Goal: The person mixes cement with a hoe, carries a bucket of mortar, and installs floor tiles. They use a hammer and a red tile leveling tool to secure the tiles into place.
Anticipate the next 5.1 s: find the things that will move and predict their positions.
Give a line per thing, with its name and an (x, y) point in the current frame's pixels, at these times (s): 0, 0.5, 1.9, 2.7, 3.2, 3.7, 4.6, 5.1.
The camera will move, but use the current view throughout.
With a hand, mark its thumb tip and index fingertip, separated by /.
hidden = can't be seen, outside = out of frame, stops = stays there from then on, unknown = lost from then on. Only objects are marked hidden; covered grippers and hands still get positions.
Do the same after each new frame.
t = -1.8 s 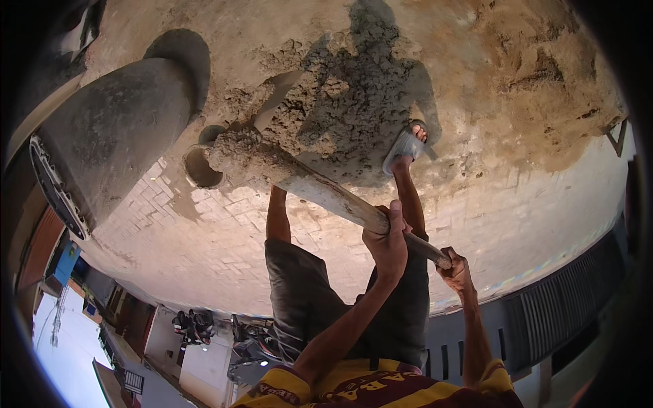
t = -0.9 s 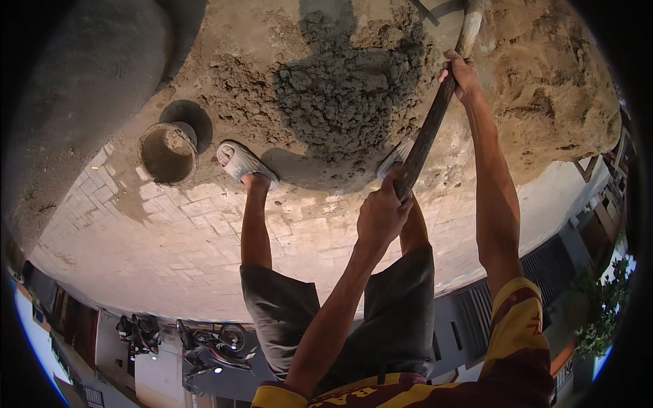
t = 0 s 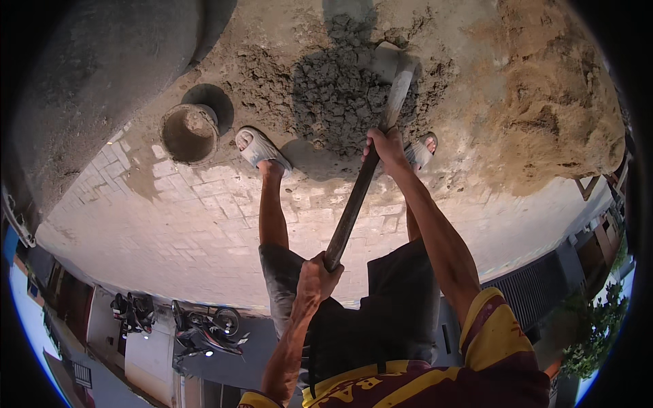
long wooden-handled hoe: (386, 133) (378, 159) (378, 126) (384, 133) (304, 169) (207, 184) (318, 103) (335, 149)
left hand: (340, 268)/(332, 264) (353, 294)/(345, 289) (352, 255)/(344, 253) (402, 271)/(396, 279) (243, 215)/(268, 201) (183, 177)/(190, 177) (311, 64)/(312, 70) (332, 98)/(331, 107)
right hand: (371, 131)/(375, 139) (361, 179)/(371, 173) (362, 122)/(367, 129) (374, 128)/(382, 135) (286, 178)/(300, 174) (248, 191)/(238, 174) (379, 244)/(389, 235) (346, 359)/(360, 313)

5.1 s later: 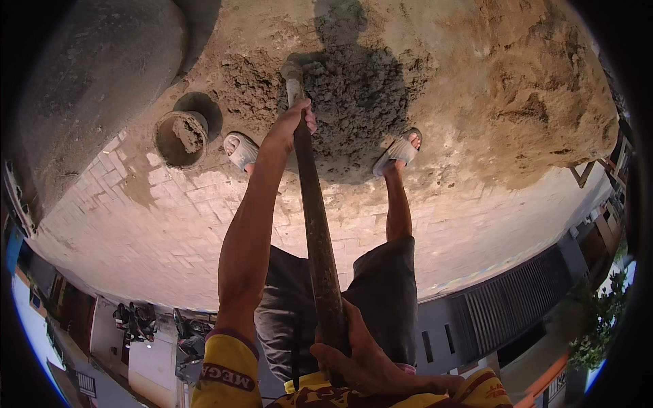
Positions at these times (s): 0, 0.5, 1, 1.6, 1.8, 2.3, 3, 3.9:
long wooden-handled hoe: (303, 143) (187, 215) (204, 206) (224, 190) (281, 132) (345, 146) (204, 218) (213, 192)
left hand: (307, 98)/(306, 106) (170, 172)/(174, 174) (174, 203)/(180, 203) (212, 175)/(220, 176) (277, 114)/(281, 118) (350, 96)/(347, 105) (177, 185)/(184, 185) (189, 176)/(195, 178)
right hand: (313, 347)/(332, 303) (276, 405)/(278, 346) (352, 220)/(348, 207) (348, 276)/(351, 264) (352, 269)/(362, 262) (364, 288)/(367, 280) (339, 342)/(340, 310) (343, 248)/(344, 231)

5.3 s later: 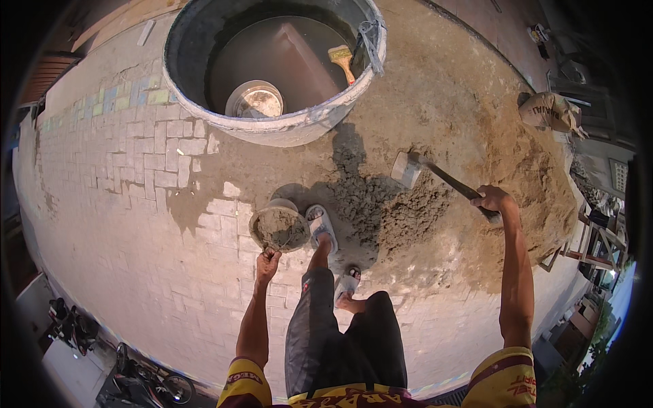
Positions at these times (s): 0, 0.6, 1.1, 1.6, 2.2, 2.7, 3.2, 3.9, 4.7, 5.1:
small mortar bucket: (279, 227) (262, 356) (202, 346) (113, 238) (106, 75) outside outside outside outside hidden
left hand: (279, 252)/(274, 259) (270, 353)/(267, 354) (182, 323)/(190, 324) (104, 245)/(111, 242) (89, 89)/(96, 94) outside outside outside outside (541, 25)/(544, 33)
right hand: (473, 201)/(478, 194) (458, 274)/(465, 264) (305, 269)/(312, 258) (184, 25)/(193, 8) outside (380, 26)/(391, 28) outside outside outside unknown

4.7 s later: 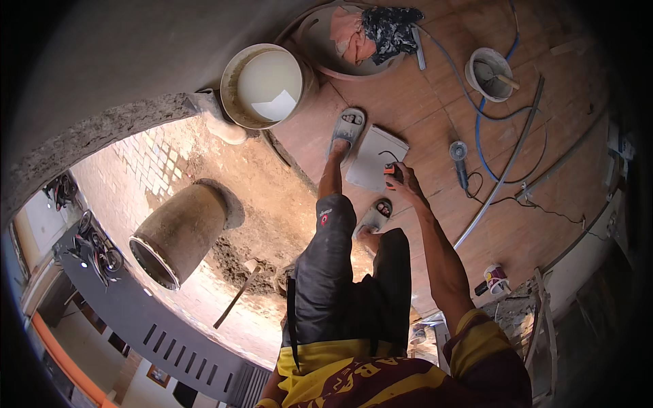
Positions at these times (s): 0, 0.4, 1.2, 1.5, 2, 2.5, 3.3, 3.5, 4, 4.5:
small mortar bucket: (287, 280) hidden hidden hidden hidden (97, 186) (77, 72) (77, 48) (83, 19) hidden
orange-red and black tape measure: (393, 175) (440, 273) (130, 186) (102, 181) (95, 140) (92, 88) hidden hidden hidden hidden
left hand: (308, 254)/(308, 257) (318, 340)/(325, 340) (228, 289)/(237, 286) (190, 261)/(198, 258) (135, 209)/(141, 207) (98, 168)/(103, 168) (75, 79)/(75, 82) (76, 55)/(74, 58) (80, 25)/(80, 27) unknown
right hand: (389, 179)/(395, 169) (438, 254)/(440, 255) (131, 177)/(144, 177) (106, 175)/(116, 175) (100, 134)/(108, 136) (99, 77)/(104, 83) unknown

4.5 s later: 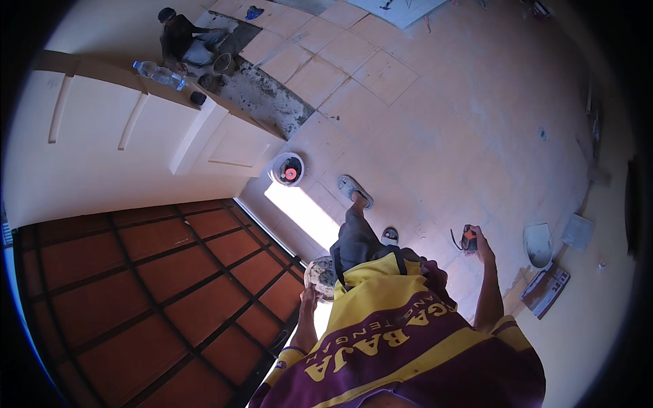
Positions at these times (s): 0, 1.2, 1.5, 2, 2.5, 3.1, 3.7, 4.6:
small mortar bucket: (322, 278) (278, 66) (268, 64) (243, 80) (233, 85) (242, 85) stops
orange-red and black tape measure: (469, 239) (418, 105) (394, 95) hidden hidden (397, 106) (451, 63) outside
left hand: (313, 281)/(318, 284) (265, 71)/(266, 74) (261, 67)/(259, 70) (248, 85)/(247, 88) (246, 95)/(242, 103) (279, 80)/(281, 83) (326, 62)/(324, 67) (400, 4)/(399, 9)
right hand: (473, 228)/(466, 236) (419, 93)/(415, 107) (398, 84)/(394, 96) (337, 89)/(333, 105) (329, 92)/(328, 109) (405, 95)/(397, 103) (453, 56)/(447, 62) outside

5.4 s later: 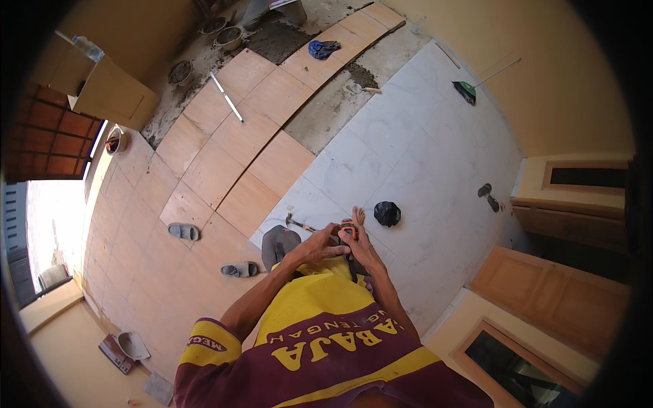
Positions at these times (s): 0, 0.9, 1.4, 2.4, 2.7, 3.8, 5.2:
orange-red and black tape measure: (347, 234) (370, 155) (356, 148) hidden hidden hidden (332, 155)
peach wood-grain floor tile: (282, 163) (282, 163) (282, 163) (290, 174) (283, 170) (266, 213) (264, 211)
left hand: (346, 255)/(340, 231) (288, 214)/(287, 215) (274, 200)/(273, 202) (275, 199)/(274, 202) (273, 198)/(272, 200) (257, 248)/(255, 251) (307, 232)/(309, 238)
right hand: (343, 232)/(349, 231) (370, 163)/(377, 151) (358, 155)/(361, 143) (302, 150)/(306, 147) (300, 147)/(304, 147) (271, 191)/(275, 191) (312, 215)/(310, 215)

